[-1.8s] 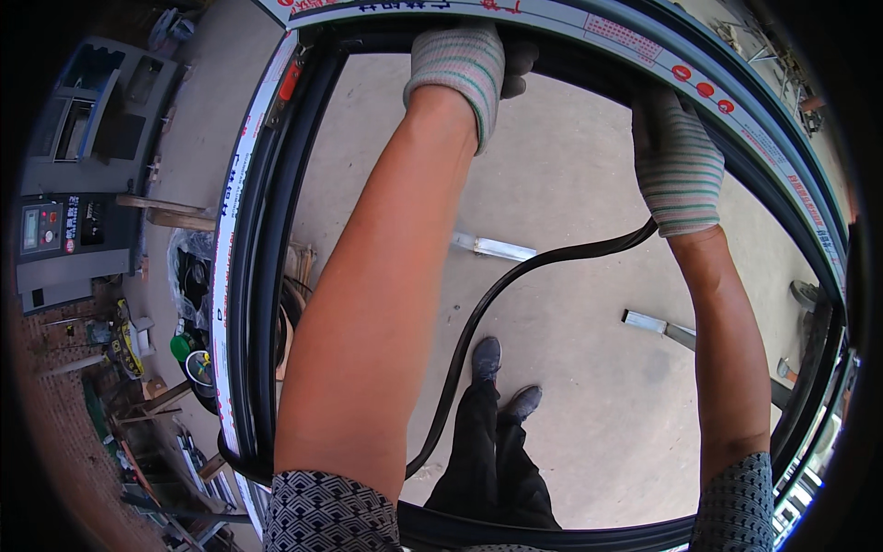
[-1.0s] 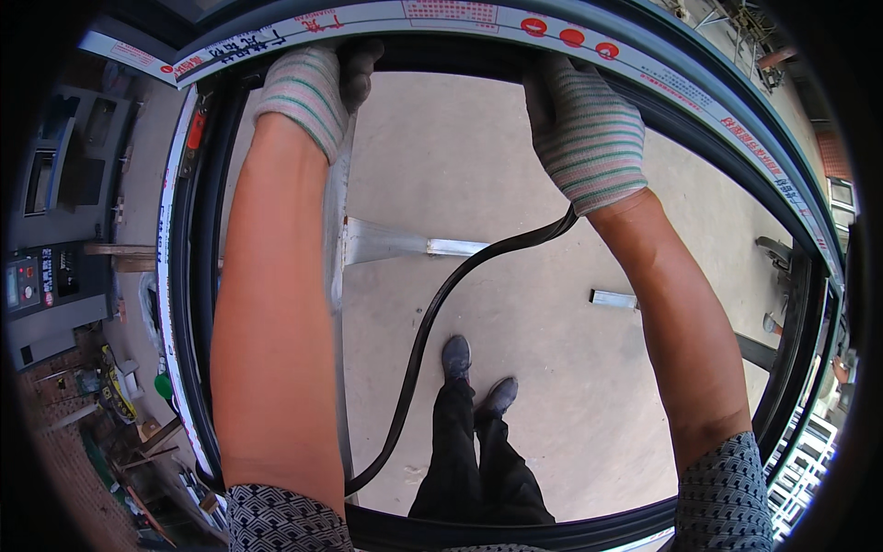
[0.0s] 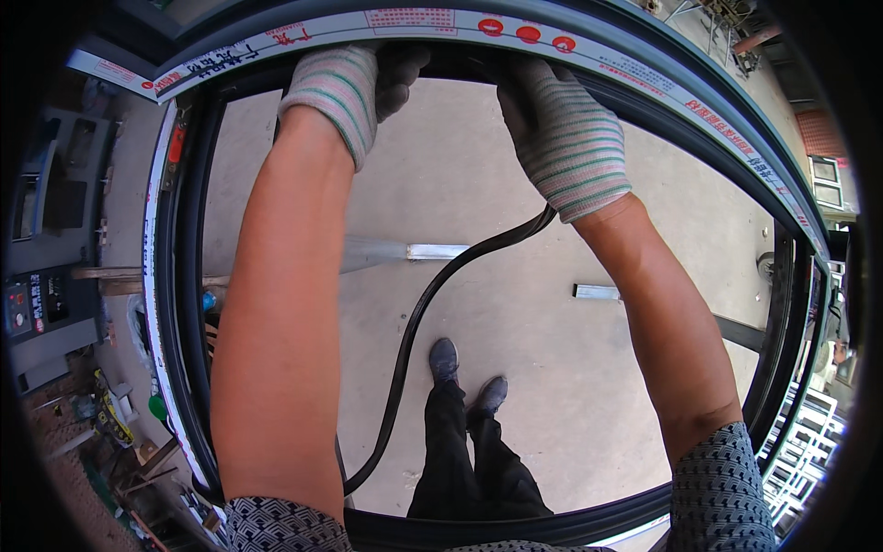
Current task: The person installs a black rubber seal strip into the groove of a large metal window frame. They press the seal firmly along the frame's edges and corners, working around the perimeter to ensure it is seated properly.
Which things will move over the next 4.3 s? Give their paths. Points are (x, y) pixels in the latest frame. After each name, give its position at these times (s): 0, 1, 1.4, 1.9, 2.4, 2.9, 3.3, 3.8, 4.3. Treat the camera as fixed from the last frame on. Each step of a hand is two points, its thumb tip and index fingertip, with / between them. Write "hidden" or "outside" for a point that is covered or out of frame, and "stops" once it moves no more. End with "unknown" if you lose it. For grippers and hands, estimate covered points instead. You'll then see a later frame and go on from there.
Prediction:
black rubber seal strip: (458, 262) (496, 270) (508, 285) (504, 280) (514, 289) (508, 272) (542, 281) (521, 305) (520, 315)
left hand: (385, 31)/(400, 50) (403, 22)/(416, 45) (416, 27)/(431, 46) (403, 81)/(353, 56) (394, 79)/(347, 46) (571, 109)/(555, 106) (540, 57)/(526, 86) (504, 70)/(505, 90) (531, 77)/(519, 92)
right hand: (511, 92)/(524, 79) (603, 118)/(605, 107) (606, 119)/(610, 106) (596, 124)/(601, 115) (602, 125)/(608, 111) (590, 125)/(597, 116) (572, 136)/(579, 113) (589, 172)/(610, 136) (515, 63)/(519, 30)

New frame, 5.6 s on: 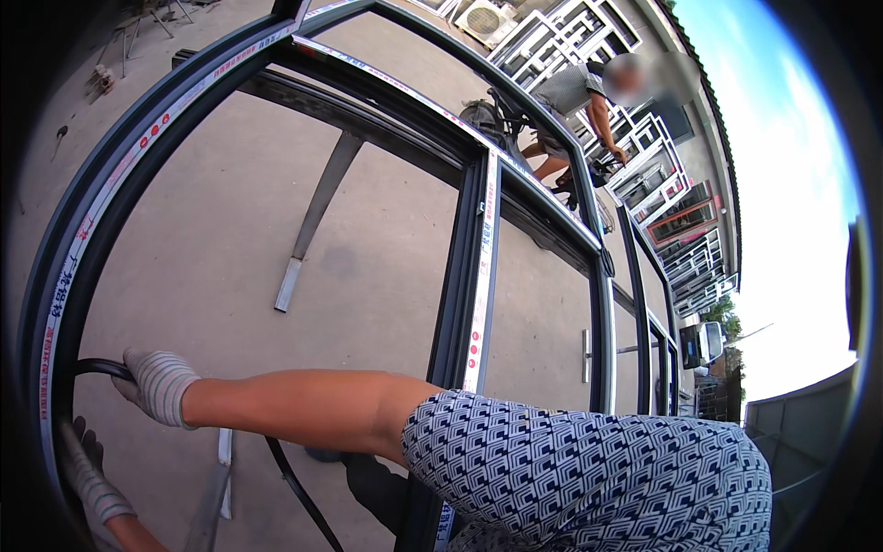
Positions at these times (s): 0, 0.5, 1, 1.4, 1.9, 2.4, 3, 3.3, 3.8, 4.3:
black rubber seal strip: (281, 462) (237, 447) (242, 457) (236, 460) (229, 458) (223, 456) (228, 447) (258, 458) (281, 488) (186, 494)
right hand: (126, 385)/(138, 379) (106, 362)/(130, 359) (96, 353)/(120, 354) (93, 346)/(115, 347) (93, 349)/(114, 346) (96, 349)/(118, 349) (98, 358)/(114, 358) (106, 368)/(120, 365) (118, 409)/(128, 412) (113, 442)/(124, 442)

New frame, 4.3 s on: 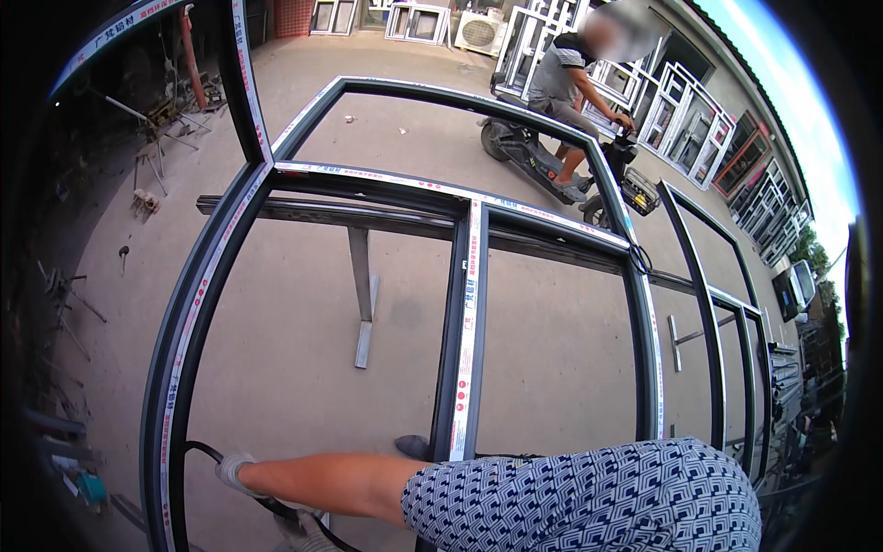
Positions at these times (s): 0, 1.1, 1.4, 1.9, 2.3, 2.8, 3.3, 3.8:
black rubber seal strip: (276, 508) (241, 495) (273, 475) (308, 488) (329, 481) (325, 482) (321, 476) (284, 455)
left hand: (304, 513)/(287, 514) (254, 504)/(268, 498) (307, 524)/(324, 505) (354, 531)/(365, 528) (381, 533)/(385, 527) (385, 536)/(368, 529) (395, 541)/(377, 541) (395, 547)/(372, 551)
right hand: (220, 475)/(230, 476) (319, 539)/(313, 527) (283, 495)/(291, 505) (378, 462)/(386, 452) (419, 437)/(429, 433) (421, 440)/(429, 436) (418, 440)/(433, 432) (427, 378)/(436, 375)

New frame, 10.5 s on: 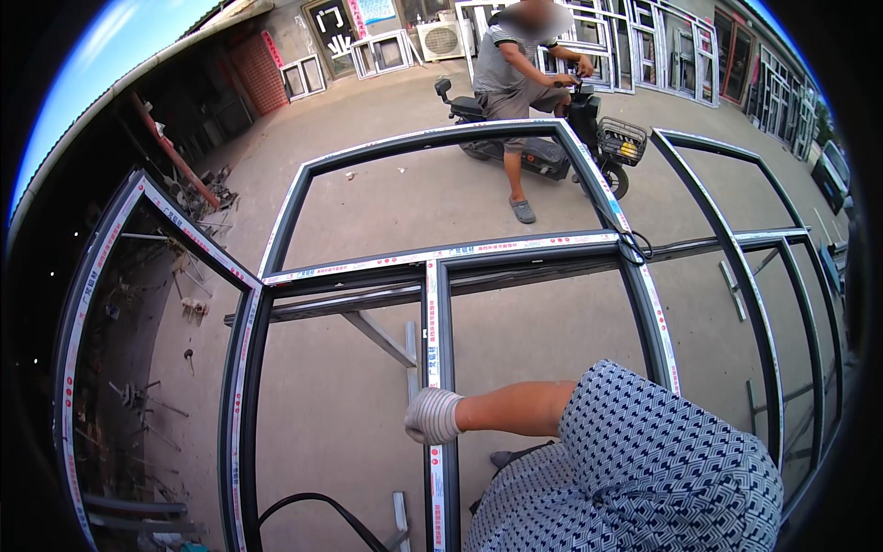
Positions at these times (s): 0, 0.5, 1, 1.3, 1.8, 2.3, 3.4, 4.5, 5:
black rubber seal strip: (342, 512) (343, 512) (344, 511) (343, 511) (345, 513) (355, 518) (358, 490) (404, 487) (405, 498)
left hand: outside outside outside outside outside outside (383, 488)/(392, 490) (359, 464)/(358, 458) (361, 483)/(359, 475)
right hand: (420, 430)/(427, 427) (419, 430)/(427, 427) (418, 431)/(428, 426) (418, 431)/(429, 426) (419, 432)/(426, 429) (423, 426)/(433, 420) (320, 488)/(299, 488) outside outside

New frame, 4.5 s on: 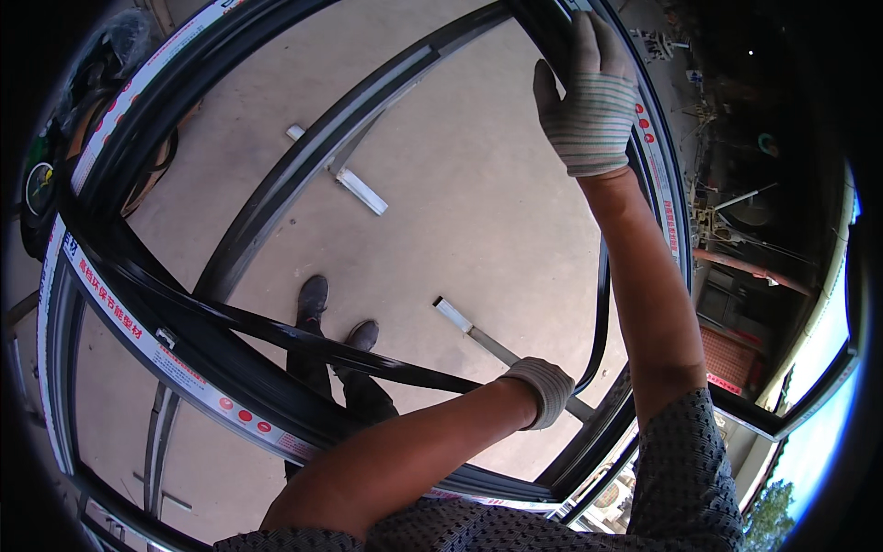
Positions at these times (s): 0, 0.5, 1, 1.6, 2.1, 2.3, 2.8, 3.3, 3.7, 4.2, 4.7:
black rubber seal strip: (462, 385) (463, 401) (464, 392) (466, 382) (473, 370) (468, 376) (455, 367) (523, 339) (475, 333) (484, 325) (471, 323)
left hand: (543, 405)/(543, 400) (541, 417)/(544, 413) (539, 410)/(538, 405) (561, 390)/(557, 384) (571, 389)/(563, 383) (565, 394)/(560, 387) (549, 380)/(540, 373) (563, 244)/(545, 230) (574, 86)/(537, 59) (593, 86)/(543, 47) (601, 90)/(549, 48)
right hand: (547, 67)/(577, 20) (561, 76)/(587, 50) (594, 62)/(636, 22) (614, 247)/(633, 241) (613, 268)/(635, 272) (606, 281)/(605, 298) (641, 279)/(635, 288) (639, 272)/(634, 281) (639, 273)/(635, 282) (642, 280)/(651, 272) (637, 278)/(641, 280)

